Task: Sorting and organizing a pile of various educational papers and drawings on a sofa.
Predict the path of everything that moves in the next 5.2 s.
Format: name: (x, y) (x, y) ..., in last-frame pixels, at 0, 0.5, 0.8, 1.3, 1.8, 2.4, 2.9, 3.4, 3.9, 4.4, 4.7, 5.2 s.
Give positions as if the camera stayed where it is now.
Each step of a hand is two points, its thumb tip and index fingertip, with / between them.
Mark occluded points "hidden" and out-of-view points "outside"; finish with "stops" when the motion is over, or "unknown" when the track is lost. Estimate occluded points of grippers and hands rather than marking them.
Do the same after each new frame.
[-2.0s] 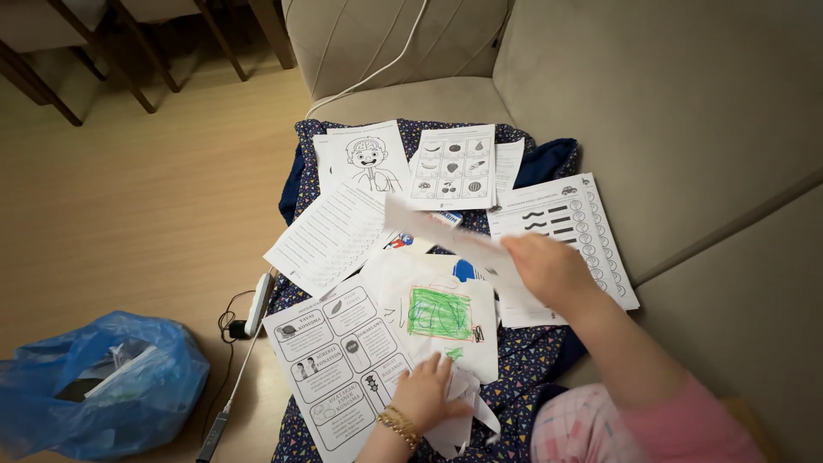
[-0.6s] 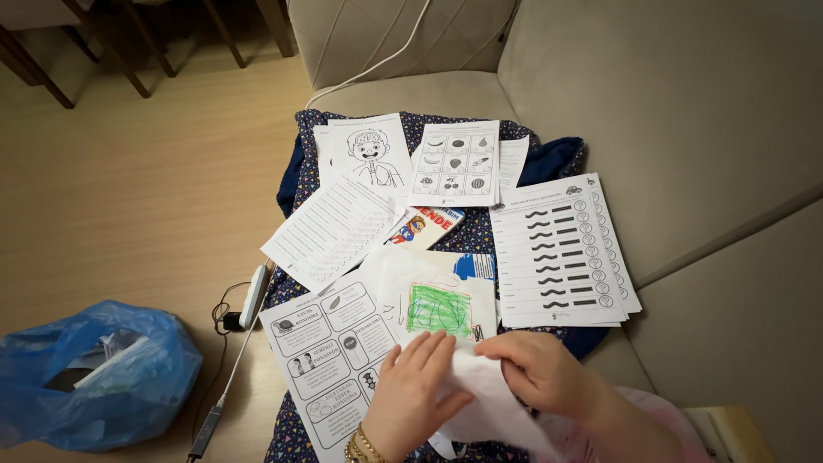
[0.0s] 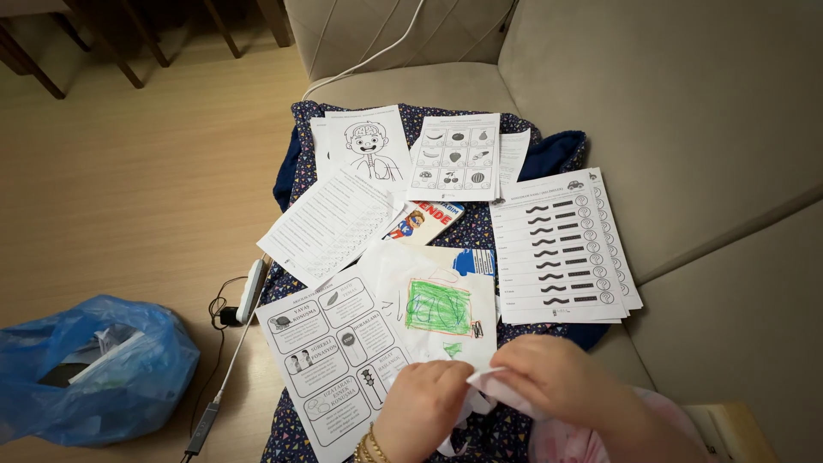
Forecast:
plain white paper sheet: (486, 386) (475, 393) (475, 389) (443, 401) (438, 396) (455, 403) stops
green crayon drawing: (438, 310) (438, 310) (438, 310) (438, 310) (435, 308) (437, 311) (424, 312) (443, 378) (430, 349) (387, 337) (455, 354) (448, 354)
left hand: (466, 382)/(466, 370) (474, 392)/(462, 386) (442, 389)/(427, 399) (387, 371)/(397, 367) (409, 376)/(399, 353) (435, 376)/(416, 339) (420, 337)/(410, 301) (451, 380)/(454, 364) (375, 351)/(369, 338) (318, 322)/(329, 315) (399, 321)/(407, 322) (405, 331)/(398, 313)
right hand: (502, 383)/(496, 359) (492, 397)/(488, 362) (517, 377)/(520, 371) (487, 305)/(493, 278) (467, 304)/(485, 274) (478, 296)/(486, 290) (477, 331)/(469, 327) (468, 382)/(478, 380) (538, 263)/(532, 264) (523, 264)/(521, 257) (489, 297)/(486, 307) (480, 343)/(468, 324)

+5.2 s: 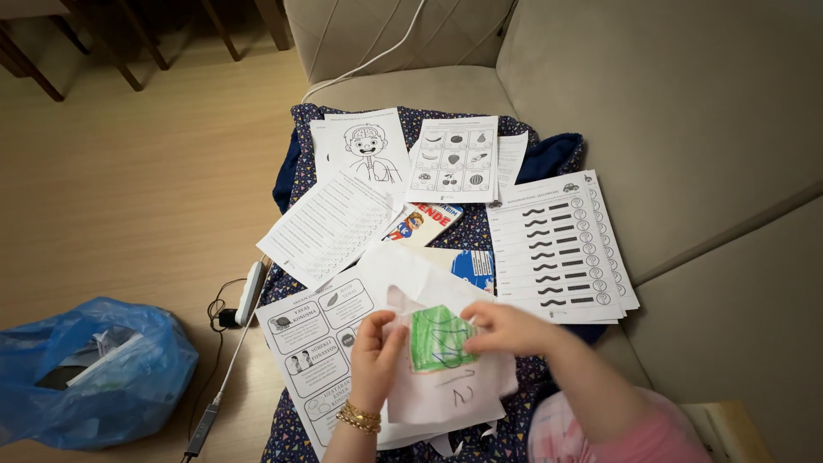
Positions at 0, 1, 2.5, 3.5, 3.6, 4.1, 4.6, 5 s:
green crayon drawing: (444, 354) (397, 342) (454, 387) (450, 369) stops
creased blank white sheet: (411, 277) (411, 277) (440, 271) (427, 293) (429, 291) (256, 289) (372, 282) (405, 302)
folded sheet with green border: hidden hidden hidden hidden hidden (432, 268) (485, 317) (476, 267)
left hand: (402, 332)/(395, 314) (324, 321)/(335, 336) (462, 401)/(445, 368) (388, 328)/(387, 322) (383, 328)/(382, 323) (269, 337)/(259, 340) (342, 320)/(342, 331) (371, 326)/(370, 318)
right hand: (476, 342)/(465, 324) (502, 289)/(495, 289) (511, 266)/(510, 250) (508, 277)/(506, 267) (524, 264)/(524, 254) (469, 327)/(453, 315) (494, 282)/(478, 273) (480, 306)/(480, 289)

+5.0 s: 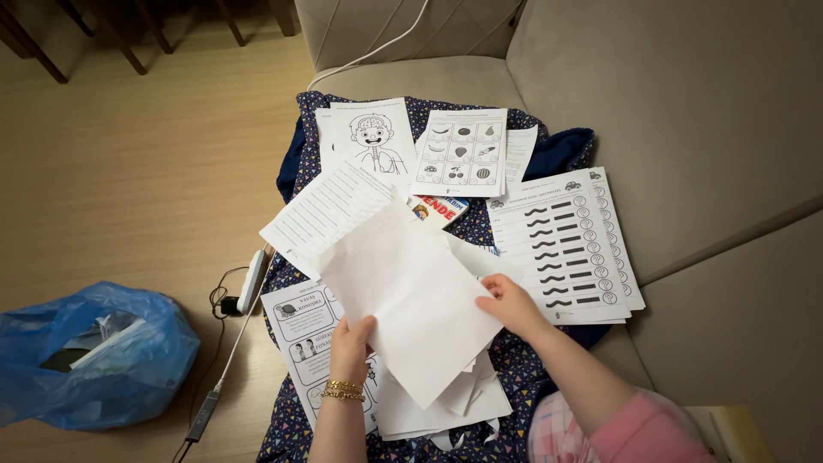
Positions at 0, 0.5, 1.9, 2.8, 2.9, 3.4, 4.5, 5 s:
creased blank white sheet: (405, 298) (431, 253) hidden (481, 267) stops
folded sheet with green border: (478, 264) (379, 298) (391, 269) (405, 296) (405, 298) (403, 302) (454, 293) (446, 294)
left hand: (369, 321)/(369, 312) (361, 321)/(363, 314) (359, 312)/(362, 307) (336, 307)/(336, 296) (333, 308)/(331, 296) (329, 309)/(326, 305) (391, 318)/(378, 306) (366, 305)/(364, 289)
right hand: (481, 303)/(481, 286) (510, 272)/(510, 264) (498, 275)/(495, 261) (476, 287)/(465, 290) (476, 284)/(465, 291) (466, 304)/(454, 301) (502, 275)/(498, 268) (500, 278)/(499, 267)

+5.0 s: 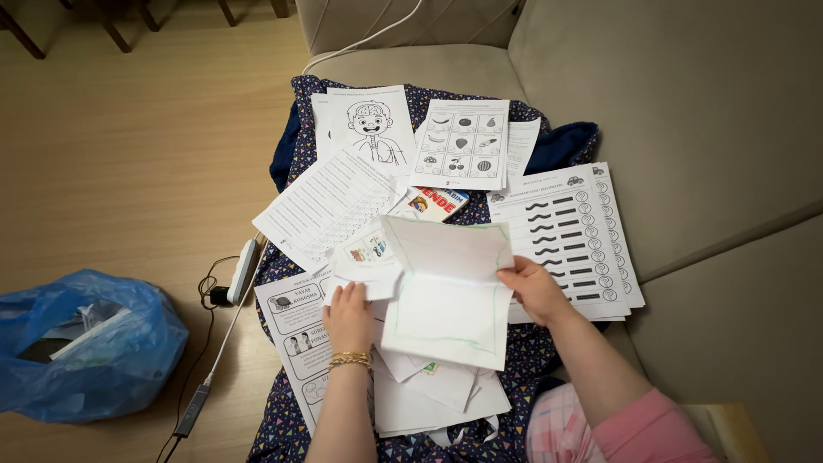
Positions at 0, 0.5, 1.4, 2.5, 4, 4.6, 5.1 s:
folded sheet with green border: (447, 291) (472, 269) (456, 391) (458, 351) (476, 401) stops
small folded paper with purple line: (365, 277) (311, 293) (350, 340) stops
yellow-haired face drawing: (401, 360) (401, 360) (401, 360) (401, 360) (401, 360) (435, 323) (467, 247)
left hand: (366, 301)/(364, 284) (311, 293)/(311, 286) (448, 357)/(449, 353) (403, 307)/(406, 314) (398, 353)/(365, 315) (384, 343)/(366, 319) (394, 334)/(373, 314)
right hand: (502, 276)/(501, 265) (527, 262)/(533, 248) (482, 363)/(482, 349) (489, 291)/(483, 294) (438, 363)/(447, 323) (446, 348)/(445, 346) (525, 254)/(523, 244)

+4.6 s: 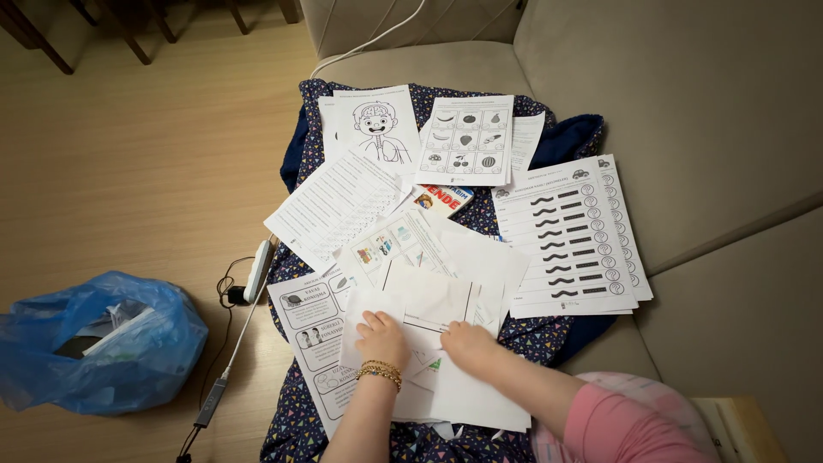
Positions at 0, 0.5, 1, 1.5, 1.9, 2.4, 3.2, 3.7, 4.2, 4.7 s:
yellow-haired face drawing: (435, 306) (462, 232) (475, 203) (512, 197) (384, 243) (373, 255) (266, 253) (271, 255) (334, 250) (416, 251)
chess picture card: hidden (453, 285) (447, 297) (447, 297) hidden hidden (443, 272) (449, 271) (560, 259) (444, 318)
left hand: (395, 338)/(377, 315) (404, 329)/(384, 310) (402, 293)/(374, 287) (426, 298)/(418, 281) (405, 300)/(418, 285) (342, 284)/(347, 280) (260, 303)/(267, 294) (261, 299)/(267, 294) (311, 286)/(312, 285) (372, 294)/(381, 298)
right hand: (455, 343)/(455, 341) (531, 248)/(530, 238) (557, 233)/(565, 229) (576, 238)/(580, 230) (486, 289)/(475, 277) (447, 340)/(445, 329) (458, 288)/(478, 243) (485, 256)/(485, 247) (589, 226)/(597, 220) (491, 268)/(495, 267)

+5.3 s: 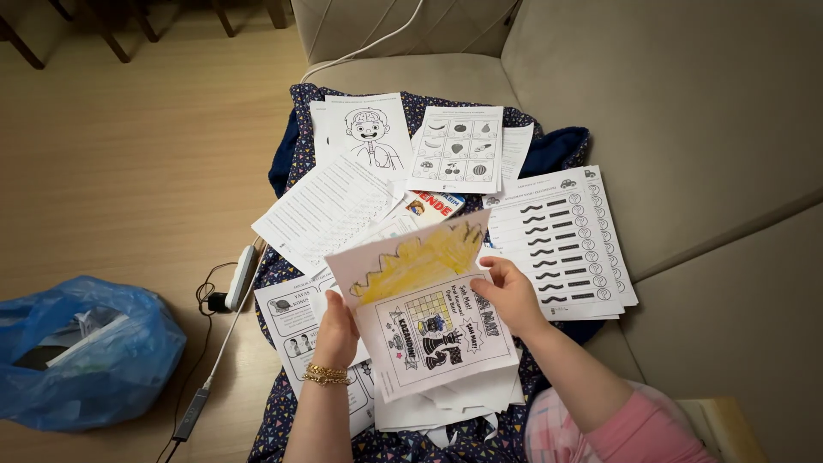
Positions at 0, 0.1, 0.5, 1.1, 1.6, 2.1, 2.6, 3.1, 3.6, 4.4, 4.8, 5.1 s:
small folded paper with purple line: (348, 323) (348, 323) (348, 323) (348, 323) (348, 323) (348, 323) (348, 323) (348, 323) (348, 323) (348, 323) (384, 319) (371, 318)
yellow-haired face drawing: (418, 277) (414, 278) (440, 328) (480, 223) (486, 231) (493, 247) (491, 255) stops
worksheet with colorful pictures: (386, 234) (386, 234) (386, 234) (386, 234) (386, 234) (386, 234) (386, 234) (386, 234) (400, 287) (404, 287) (428, 251) (397, 236)
left hand: (321, 302)/(364, 305) (311, 297)/(372, 298) (378, 305)/(375, 286) (339, 290)/(329, 280) (376, 358)/(357, 308) (414, 373)/(409, 325) (408, 367)/(406, 328) (408, 368)/(406, 331) (408, 369)/(406, 332) (408, 367)/(408, 330) (382, 307)/(355, 291) (333, 288)/(319, 288)
right hand: (469, 285)/(480, 273) (468, 286)/(477, 277) (481, 278)/(486, 282) (533, 244)/(537, 241) (533, 247)/(534, 248) (513, 271)/(520, 264) (472, 316)/(476, 310) (462, 313)/(478, 298) (460, 314)/(474, 296) (458, 323)/(460, 323) (488, 277)/(483, 283) (458, 330)/(452, 325)

